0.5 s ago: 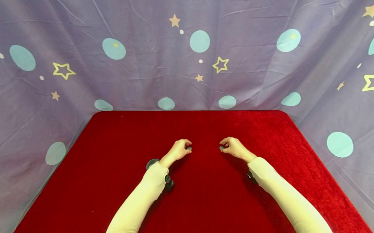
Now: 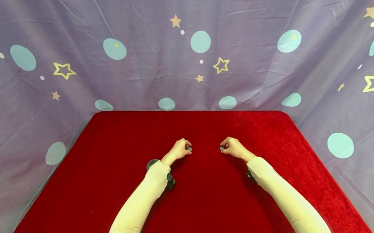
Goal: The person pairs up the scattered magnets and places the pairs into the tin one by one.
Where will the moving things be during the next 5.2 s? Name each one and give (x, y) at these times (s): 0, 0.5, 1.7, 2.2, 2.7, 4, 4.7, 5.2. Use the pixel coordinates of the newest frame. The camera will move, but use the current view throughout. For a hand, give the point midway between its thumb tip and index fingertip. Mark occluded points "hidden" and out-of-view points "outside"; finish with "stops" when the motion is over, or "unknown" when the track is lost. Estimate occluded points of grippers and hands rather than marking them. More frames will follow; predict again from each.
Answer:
small round grey magnet: (190, 149) (190, 149) (194, 150) (197, 151) (199, 151) stops
small round grey magnet: (222, 148) (222, 148) (214, 150) (209, 151) (206, 151) stops
left hand: (187, 149) (187, 150) (191, 151) (195, 152) (196, 153) (194, 153) (179, 155) (165, 159)
right hand: (217, 149) (218, 149) (209, 151) (205, 152) (202, 152) (199, 153) (196, 153) (195, 154)

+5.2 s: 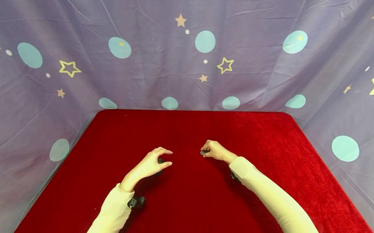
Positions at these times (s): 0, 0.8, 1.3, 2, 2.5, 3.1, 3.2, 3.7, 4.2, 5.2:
small round grey magnet: (202, 153) (202, 153) (202, 153) (202, 155) (193, 157) (182, 159) (180, 159) (172, 161) (165, 163) (157, 166)
small round grey magnet: (206, 151) (205, 151) (205, 152) (204, 154) (196, 156) (185, 158) (184, 158) (175, 161) (168, 163) (160, 165)
left hand: (168, 158) (151, 162) (150, 165) stops
right hand: (198, 154) (198, 154) (198, 154) (197, 156) (188, 158) (178, 160) (176, 161) (168, 163) (161, 165) (153, 167)

